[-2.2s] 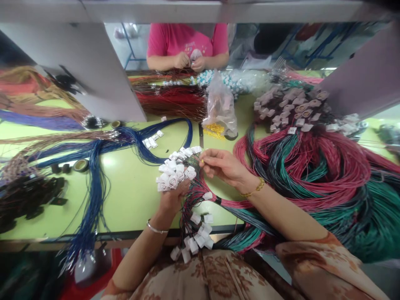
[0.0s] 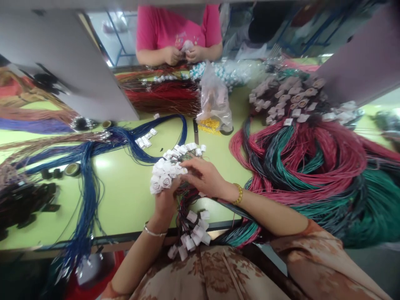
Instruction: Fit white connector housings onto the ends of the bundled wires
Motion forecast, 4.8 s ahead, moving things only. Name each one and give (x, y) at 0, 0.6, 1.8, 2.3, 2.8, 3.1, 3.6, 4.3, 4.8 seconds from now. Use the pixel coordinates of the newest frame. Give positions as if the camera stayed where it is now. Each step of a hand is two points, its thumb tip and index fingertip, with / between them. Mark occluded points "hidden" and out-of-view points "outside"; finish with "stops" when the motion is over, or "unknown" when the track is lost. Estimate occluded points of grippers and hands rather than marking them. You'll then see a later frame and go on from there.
right hand: (185, 173)/(182, 167) (221, 138)/(221, 141) (191, 168)/(186, 174) (191, 172)/(189, 174) (194, 154)/(192, 156) (219, 136)/(220, 135) (220, 136)/(217, 134) (217, 138)/(218, 134) (220, 141)/(218, 140)

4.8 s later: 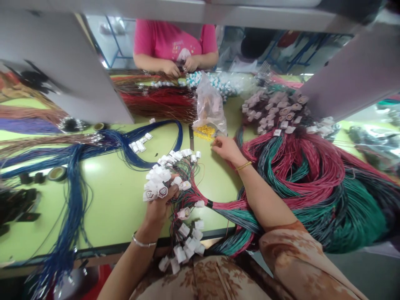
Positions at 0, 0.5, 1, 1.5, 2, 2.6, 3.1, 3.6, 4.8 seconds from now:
right hand: (215, 148)/(213, 147) (210, 146)/(213, 147) (195, 153)/(197, 154) (188, 164)/(186, 162) (187, 174)/(179, 177) (184, 176)/(181, 181) (185, 180)/(181, 184) (168, 193)/(168, 175) (211, 148)/(209, 150)

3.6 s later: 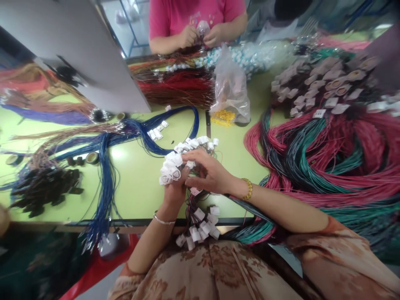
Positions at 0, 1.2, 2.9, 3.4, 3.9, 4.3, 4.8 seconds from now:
left hand: (191, 169)/(188, 164) (197, 174)/(196, 172) (198, 170)/(195, 167) unknown
right hand: (184, 178)/(183, 161) (229, 135)/(227, 137) (199, 161)/(199, 167) (200, 167)/(195, 169) (199, 162)/(199, 165) (230, 131)/(228, 131) (203, 148)/(202, 146)

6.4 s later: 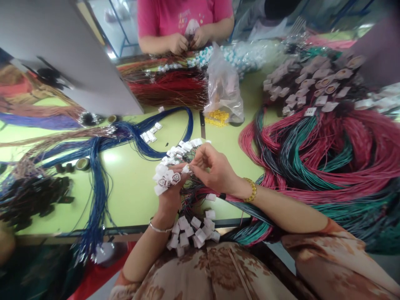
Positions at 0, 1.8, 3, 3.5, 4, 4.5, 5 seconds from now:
wire bundle with white connectors: (171, 174) (171, 175) (170, 176) (172, 177) (171, 176) (172, 175) (178, 180)
left hand: (189, 172)/(188, 172) (183, 170)/(189, 167) (186, 170)/(184, 166) (186, 171)/(185, 170) (182, 172)/(180, 170) (180, 169)/(177, 161) (193, 183)/(198, 176)
right hand: (192, 168)/(198, 164) (232, 128)/(229, 129) (191, 162)/(189, 161) (190, 163)/(189, 169) (185, 175)/(175, 173) (197, 212)/(200, 214) (221, 128)/(223, 130)

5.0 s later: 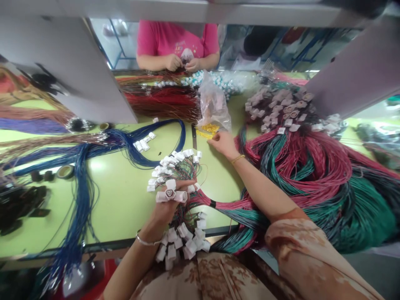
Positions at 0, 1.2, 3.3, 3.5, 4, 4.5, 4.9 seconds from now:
left hand: (186, 190)/(190, 184) (183, 182)/(178, 177) (195, 193)/(194, 187) (196, 195)/(199, 187) (193, 190)/(194, 183) (189, 187)/(186, 179) (188, 186)/(186, 179)
right hand: (211, 141)/(213, 142) (188, 169)/(183, 173) (205, 162)/(204, 167) (212, 140)/(211, 142) (208, 143)/(207, 143) (191, 169)/(190, 168) (191, 178)/(187, 182)

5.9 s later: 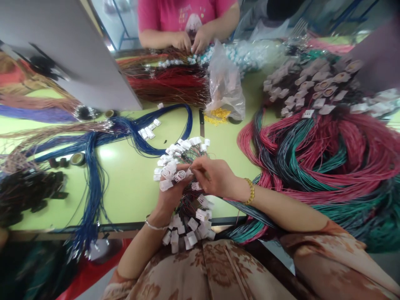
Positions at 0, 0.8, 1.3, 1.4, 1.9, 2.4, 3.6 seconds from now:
left hand: (192, 175)/(192, 168) (200, 185)/(192, 172) (192, 172)/(198, 165) (196, 177)/(200, 167) (193, 175)/(192, 168) (189, 171)/(186, 166) (186, 171)/(183, 165)
right hand: (196, 170)/(196, 173) (218, 127)/(218, 127) (214, 127)/(214, 127) (214, 126)/(214, 128) (202, 133)/(204, 132) (192, 151)/(191, 152) (191, 163)/(190, 165)

